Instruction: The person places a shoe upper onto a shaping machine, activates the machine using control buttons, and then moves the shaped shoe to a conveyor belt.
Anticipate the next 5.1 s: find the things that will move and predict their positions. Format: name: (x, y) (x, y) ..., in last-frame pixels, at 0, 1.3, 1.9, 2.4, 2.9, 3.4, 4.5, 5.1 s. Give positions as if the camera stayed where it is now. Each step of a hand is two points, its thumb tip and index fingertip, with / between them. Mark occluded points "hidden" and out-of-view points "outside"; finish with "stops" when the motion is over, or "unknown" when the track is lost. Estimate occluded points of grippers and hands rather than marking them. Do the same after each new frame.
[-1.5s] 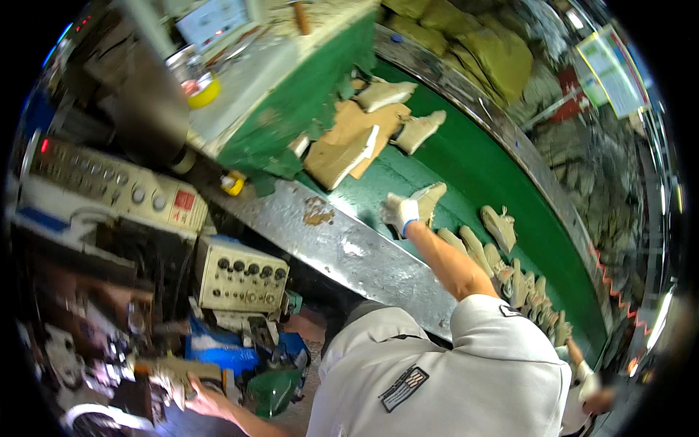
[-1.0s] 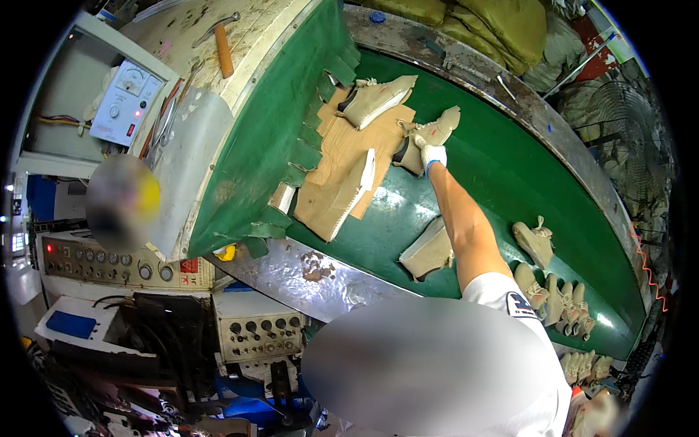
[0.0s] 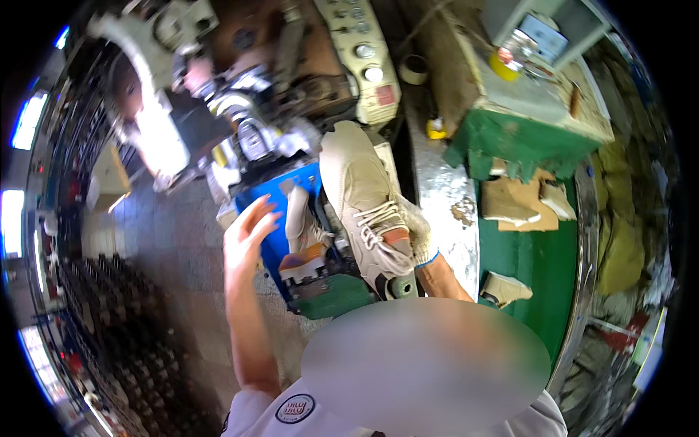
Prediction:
beige lace-up shoe on a last: (303, 224) hidden hidden (288, 252) (270, 280) (362, 257) (514, 337) (514, 337)
beige lace-up shoe on a last: (366, 208) (265, 181) (279, 179) (279, 179) (279, 179) hidden (435, 229) (516, 274)
beige lace-up shoe on a last: (557, 200) (557, 200) (557, 200) (557, 200) (557, 200) (557, 200) (557, 200) (553, 215)
left hand: (264, 220)/(262, 203) (250, 188)/(266, 179) (251, 205)/(265, 200) (297, 251)/(275, 255) (269, 283)/(253, 270) (306, 235)/(298, 224) (432, 232)/(432, 212) (462, 294)/(459, 284)
right hand: (401, 207)/(378, 188) (285, 169)/(282, 166) (317, 167)/(310, 162) (423, 217)/(416, 209) (392, 218)/(389, 203) (357, 220)/(352, 191) (552, 273)/(555, 278) (550, 212)/(546, 221)

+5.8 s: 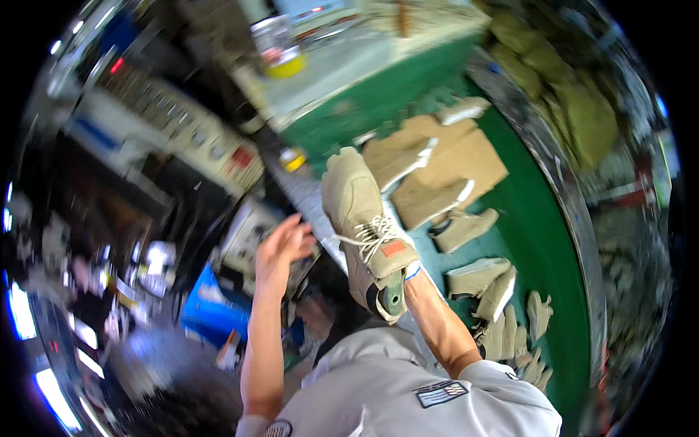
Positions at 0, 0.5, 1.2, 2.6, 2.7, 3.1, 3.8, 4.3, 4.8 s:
beige lace-up shoe on a last: (366, 229) (205, 314) (176, 308) (170, 330) (164, 327) hidden hidden (251, 297) (510, 300)
beige shoe upper with white insole: (463, 110) (463, 110) (463, 110) (463, 110) (463, 110) (463, 110) (465, 128) (473, 180) (504, 238)
left hand: (294, 234)/(297, 223) (185, 309)/(183, 302) (172, 317)/(177, 305) (173, 344)/(172, 337) (178, 331)/(170, 329) (207, 294)/(187, 295) (243, 272)/(224, 270) (268, 307)/(257, 298) (444, 270)/(448, 263)
right hand: (377, 226)/(365, 220) (206, 295)/(208, 281) (175, 293)/(175, 288) (336, 242)/(336, 240) (385, 224)/(382, 223) (455, 148)/(454, 155) (465, 128)/(460, 127) (459, 222)/(487, 207) (493, 285)/(534, 266)

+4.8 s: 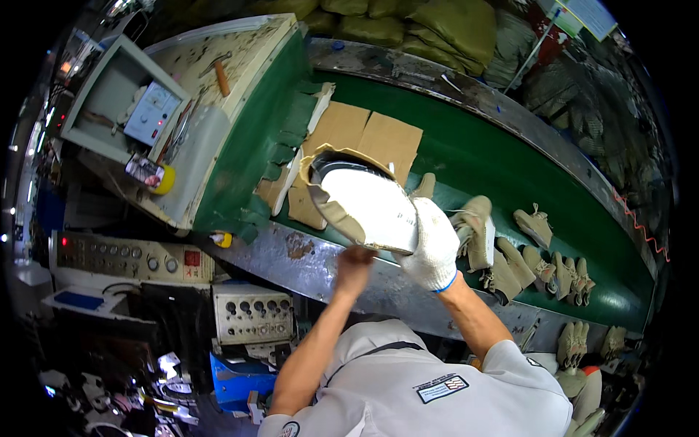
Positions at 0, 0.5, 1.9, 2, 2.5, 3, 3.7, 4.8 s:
beige shoe upper with white insole: (360, 202) (300, 269) (287, 272) (287, 274) (284, 277) (280, 258) (309, 255) (309, 255)
left hand: (365, 252)/(367, 244) (265, 276)/(277, 276) (272, 298)/(271, 281) (272, 296)/(271, 280) (276, 293)/(277, 283) (258, 277)/(262, 274) (294, 323)/(295, 321) (296, 322)/(299, 321)
right hand: (397, 242)/(414, 202) (355, 278)/(341, 250) (330, 272)/(309, 252) (331, 275)/(311, 254) (323, 287)/(313, 262) (306, 283)/(308, 252) (311, 214)/(317, 210) (268, 161)/(266, 150)

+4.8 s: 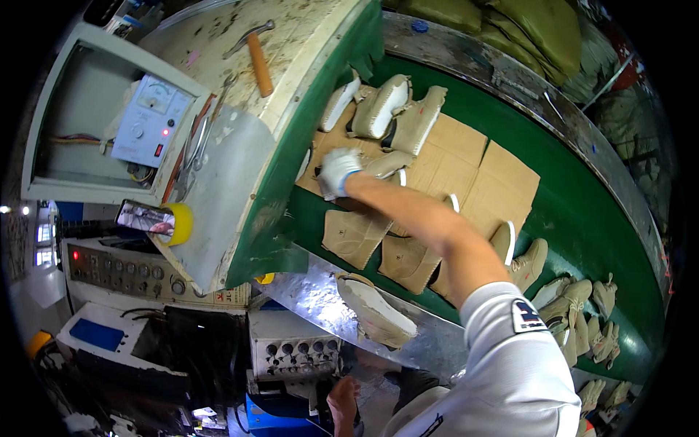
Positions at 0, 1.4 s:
beige shoe upper on a last: (369, 172) (315, 297)
right hand: (336, 177)/(334, 159) (317, 294)/(306, 296)

